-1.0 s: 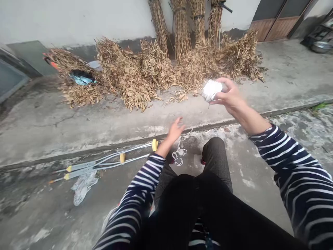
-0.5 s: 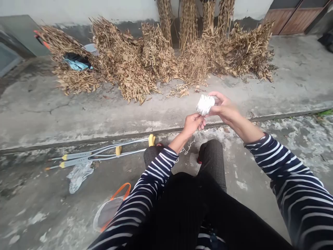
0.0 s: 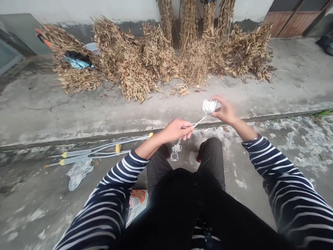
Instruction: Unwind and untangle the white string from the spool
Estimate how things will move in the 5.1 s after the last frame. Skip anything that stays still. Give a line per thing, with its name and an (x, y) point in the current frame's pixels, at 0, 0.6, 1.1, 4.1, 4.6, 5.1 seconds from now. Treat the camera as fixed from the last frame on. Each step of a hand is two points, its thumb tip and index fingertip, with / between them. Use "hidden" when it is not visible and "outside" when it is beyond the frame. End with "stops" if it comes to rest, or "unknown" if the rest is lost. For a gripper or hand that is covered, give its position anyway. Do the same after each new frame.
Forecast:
spool of white string: (210, 106) (197, 130) (202, 124) hidden hidden (208, 58)
loose tangled white string: (178, 144) (176, 151) (176, 157) (173, 149) (164, 114) (183, 135)
left hand: (192, 129)/(189, 136) (192, 117)/(191, 122) (192, 143)/(190, 148) (179, 137)/(174, 142) (159, 81)/(170, 88) (181, 119)/(183, 116)
right hand: (212, 115)/(208, 103) (200, 138)/(196, 116) (197, 129)/(204, 116) unknown

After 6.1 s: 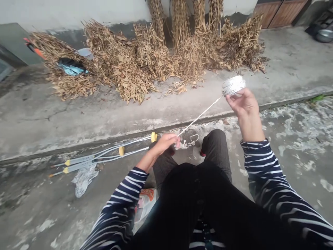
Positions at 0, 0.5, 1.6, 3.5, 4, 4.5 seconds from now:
spool of white string: (234, 86) (286, 62) (213, 100) (262, 72) (243, 83) (221, 96)
loose tangled white string: (186, 141) hidden (179, 151) (177, 145) (179, 143) (181, 140)
right hand: (235, 93)/(239, 86) (281, 84)/(298, 54) (216, 106)/(213, 91) (264, 77)/(268, 79) unknown

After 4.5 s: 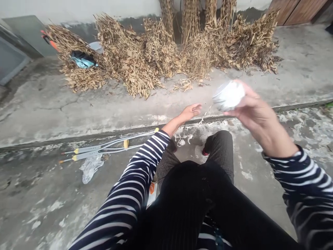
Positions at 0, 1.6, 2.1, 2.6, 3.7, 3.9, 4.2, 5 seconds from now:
spool of white string: (229, 96) hidden hidden (276, 70) (259, 99) (288, 95) (226, 105) (235, 89)
loose tangled white string: (185, 138) (183, 125) (164, 129) (181, 135) (176, 139) (177, 137) (181, 142) (181, 141)
left hand: (200, 115)/(202, 109) (181, 112)/(185, 110) (156, 118)/(155, 119) (178, 108)/(181, 104) (165, 124)/(166, 128) (164, 112)/(167, 113) (207, 113)/(210, 103) (193, 121)/(195, 124)

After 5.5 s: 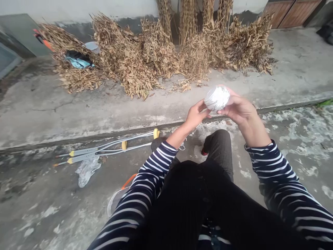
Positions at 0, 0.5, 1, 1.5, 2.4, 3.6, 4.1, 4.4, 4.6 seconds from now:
spool of white string: (217, 98) (236, 89) (218, 104) (215, 109) (210, 124) hidden (218, 102) (211, 120) (210, 124)
loose tangled white string: (183, 145) (183, 144) (181, 144) (198, 131) (186, 140) (179, 139) (191, 138) (194, 144) (192, 146)
left hand: (213, 110)/(212, 102) (198, 125)/(199, 129) (202, 115)/(201, 105) (199, 135)/(199, 138) (203, 114)/(199, 121) (184, 124)/(184, 124) (213, 109)/(214, 105) (202, 127)/(206, 126) (200, 129)/(203, 129)
right hand: (224, 105)/(216, 88) (240, 95)/(240, 86) (223, 111)/(218, 96) (218, 115)/(217, 100) (215, 131)/(210, 116) unknown

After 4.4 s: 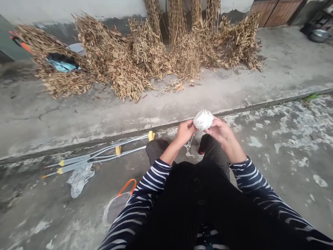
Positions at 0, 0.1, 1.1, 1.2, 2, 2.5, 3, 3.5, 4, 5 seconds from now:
spool of white string: (203, 120) (203, 124) (282, 100) (272, 102) (211, 103) (212, 101) (232, 84) (274, 37) (234, 86) (198, 129)
loose tangled white string: (189, 145) (187, 147) (167, 118) (174, 109) (187, 145) (187, 143) (186, 139) (185, 136) (166, 138) (188, 140)
left hand: (196, 127)/(199, 126) (194, 129)/(197, 129) (169, 96)/(171, 101) (172, 72)/(178, 78) (203, 114)/(202, 105) (195, 124)/(195, 126) unknown
right hand: (209, 126)/(205, 117) (209, 129)/(204, 119) (276, 116)/(288, 97) (270, 117)/(280, 97) (215, 110)/(213, 98) (217, 107)/(215, 97) (242, 93)/(244, 72) (269, 61)/(295, 52) unknown

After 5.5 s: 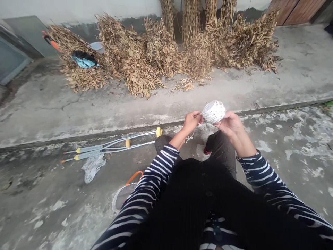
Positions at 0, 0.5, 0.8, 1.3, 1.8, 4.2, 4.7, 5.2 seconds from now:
spool of white string: (214, 112) (230, 99) (221, 101) (216, 102) (210, 119) (211, 98) (262, 86) (217, 105)
loose tangled white string: (189, 137) (190, 133) (192, 134) (206, 123) (187, 139) (195, 132) (184, 137) (196, 138)
left hand: (201, 116)/(203, 117) (193, 122)/(196, 118) (186, 99)/(190, 95) (204, 127)/(205, 130) (199, 109)/(194, 114) (211, 107)/(211, 111) (184, 122)/(184, 125) (216, 116)/(216, 116)
right hand: (220, 117)/(213, 104) (235, 104)/(236, 96) (225, 106)/(225, 99) (216, 108)/(216, 95) (214, 124)/(204, 112) (209, 92)/(209, 92) (258, 92)/(265, 90) (219, 110)/(215, 98)

